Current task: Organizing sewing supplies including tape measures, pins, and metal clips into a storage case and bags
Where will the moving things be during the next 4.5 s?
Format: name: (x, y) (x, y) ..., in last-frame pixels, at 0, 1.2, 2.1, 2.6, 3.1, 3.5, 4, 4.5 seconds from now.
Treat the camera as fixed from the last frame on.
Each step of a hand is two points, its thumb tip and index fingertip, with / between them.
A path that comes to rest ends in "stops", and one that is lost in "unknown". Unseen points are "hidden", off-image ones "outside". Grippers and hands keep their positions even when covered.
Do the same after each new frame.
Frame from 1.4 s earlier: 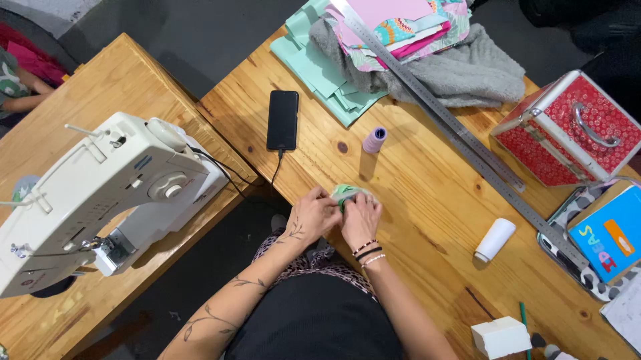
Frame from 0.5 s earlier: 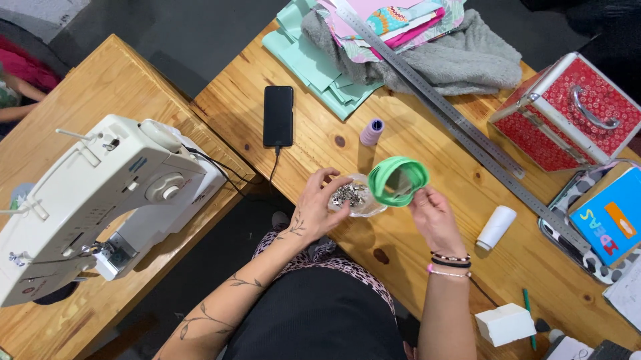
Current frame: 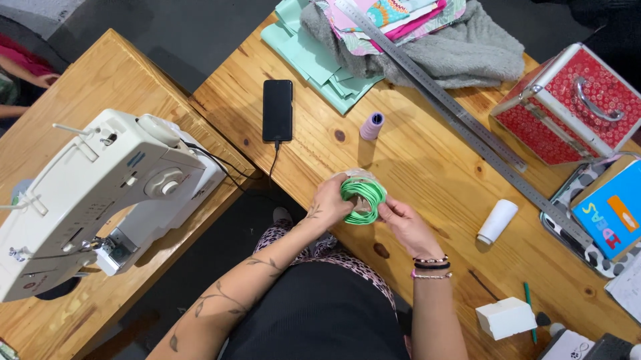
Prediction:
coiled green zipper tape: (362, 199) (64, 332) outside outside outside outside outside outside
left hand: (360, 198)/(353, 185) (60, 354)/(73, 331) outside outside outside outside outside outside
right hand: (376, 201)/(365, 194) (60, 328)/(65, 337) outside outside outside outside outside outside

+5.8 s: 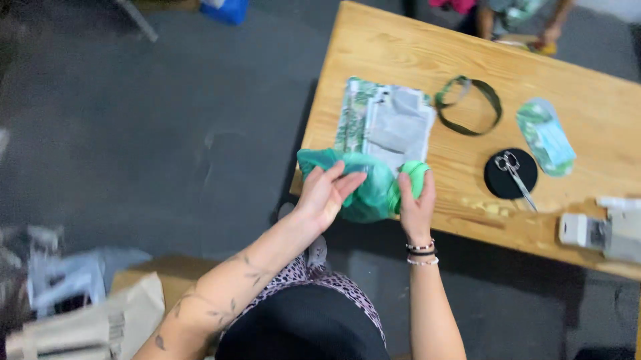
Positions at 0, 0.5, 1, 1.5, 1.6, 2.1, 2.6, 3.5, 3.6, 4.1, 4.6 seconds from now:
coiled green zipper tape: (413, 181) (395, 163) (382, 133) (416, 125) (427, 124) (436, 121) (467, 110) (440, 106) (436, 105) (418, 103) (418, 103)
green plastic bag: (356, 185) (364, 145) (362, 137) (374, 133) (380, 132) (397, 135) (404, 130) (383, 139) (380, 144) (406, 128) (417, 119)
left hand: (342, 163)/(337, 165) (359, 159)/(369, 135) (361, 150)/(365, 142) (381, 148)/(380, 124) (384, 147)/(388, 126) (389, 95)/(392, 118) (385, 91)/(390, 88) (400, 94)/(383, 56) (396, 96)/(373, 62) (377, 95)/(365, 70) (404, 102)/(414, 84)
right hand: (398, 175)/(405, 168) (385, 153)/(396, 160) (367, 149)/(381, 145) (393, 127)/(407, 117) (397, 128)/(412, 120) (395, 135)/(410, 117) (414, 123)/(431, 111) (338, 124)/(348, 110) (358, 140)/(363, 120) (446, 196)/(441, 169) (458, 126)/(426, 113)

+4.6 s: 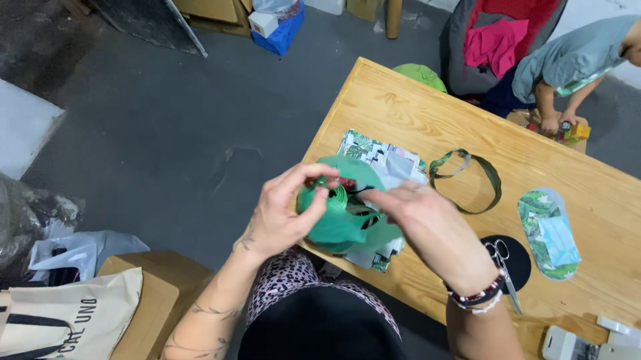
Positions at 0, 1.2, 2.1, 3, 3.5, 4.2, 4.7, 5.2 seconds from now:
green plastic bag: (346, 205) (333, 210) (323, 226) (365, 239) (316, 181) (326, 208) (304, 209) (87, 266)
left hand: (325, 189)/(336, 175) (332, 207)/(339, 177) (371, 239)/(353, 194) (378, 189)/(378, 193) (333, 190)/(333, 191) (333, 209)/(339, 212) (322, 217)/(319, 210) (21, 322)/(23, 318)
right hand: (390, 220)/(360, 199) (348, 178)/(349, 179) (294, 182)/(288, 183) (410, 119)/(416, 122) (357, 183)/(346, 198) (344, 208)/(338, 199) (330, 216)/(325, 201) (99, 243)/(114, 247)

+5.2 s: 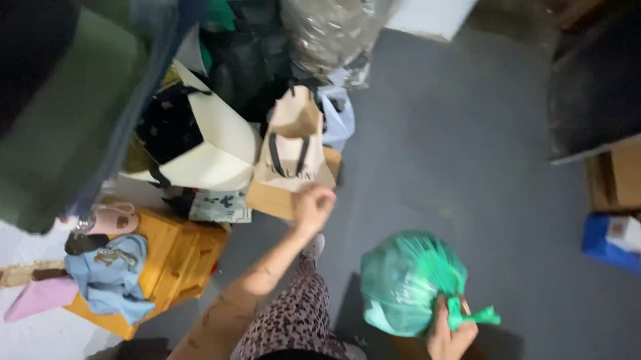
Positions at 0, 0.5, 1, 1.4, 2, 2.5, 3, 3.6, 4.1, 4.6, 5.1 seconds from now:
green plastic bag: (413, 283) (300, 99) (286, 167) (282, 140) hidden hidden hidden hidden hidden hidden hidden
beige tote bag with black handles: (293, 140) (288, 162) (288, 157) (282, 141) (310, 136) (333, 295) hidden hidden hidden hidden hidden
left hand: (330, 198)/(334, 199) (279, 104)/(277, 101) (252, 155)/(257, 129) (248, 138)/(245, 120) (341, 174)/(342, 162) outside outside outside outside outside unknown
right hand: (443, 296)/(442, 314) (320, 111)/(316, 111) (291, 165)/(298, 172) (290, 159)/(295, 166) (357, 263)/(361, 257) outside outside outside outside outside outside

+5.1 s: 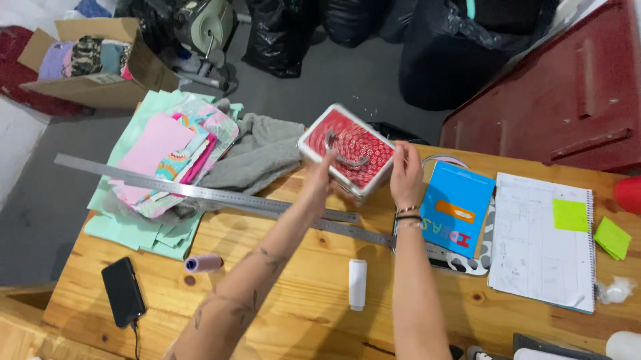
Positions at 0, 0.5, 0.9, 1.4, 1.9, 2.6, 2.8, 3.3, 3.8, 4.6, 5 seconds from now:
red patterned storage case: (348, 152) (353, 164) (356, 180) (358, 173) (345, 206) (280, 271) (285, 272) stops
red and white needle packet: hidden hidden hidden (333, 183) (333, 183) (333, 183) (251, 292) (305, 286) (359, 328) (367, 327) (352, 335)
left hand: (344, 137)/(331, 155) (381, 188)/(367, 130) (376, 214)/(378, 139) (345, 138)/(346, 115) (299, 129)/(305, 105) (215, 243)/(197, 213) (191, 285)/(176, 265) outside (120, 324)/(94, 320) (124, 327)/(104, 316) (130, 326)/(107, 311)
right hand: (398, 147)/(395, 144) (330, 214)/(334, 212) (342, 222)/(342, 226) (393, 191)/(416, 183) (377, 249)/(384, 268) (266, 313)/(277, 286) (235, 317)/(260, 279) (275, 311)/(284, 288) (339, 349)/(354, 329) (345, 348)/(357, 319) (324, 346)/(347, 321)

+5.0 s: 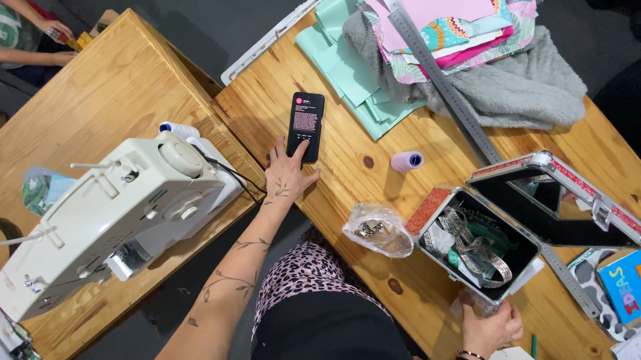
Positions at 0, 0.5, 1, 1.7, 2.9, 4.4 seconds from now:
bunch of tape measures: (471, 247) (471, 247) (471, 247) (471, 247) (532, 272) (535, 278)
small clear zip bag: hidden hidden hidden hidden (469, 240) (548, 300)
left hand: (319, 170)/(306, 142) (306, 173)/(287, 159) (301, 170)/(292, 171) (367, 159)/(361, 159) (457, 242)/(465, 245) (545, 310)/(545, 300)
right hand: (464, 302)/(502, 302) (495, 302)/(528, 299) (329, 121)/(316, 94) (447, 226)/(444, 216) (547, 284)/(576, 300) (552, 283)/(570, 291)

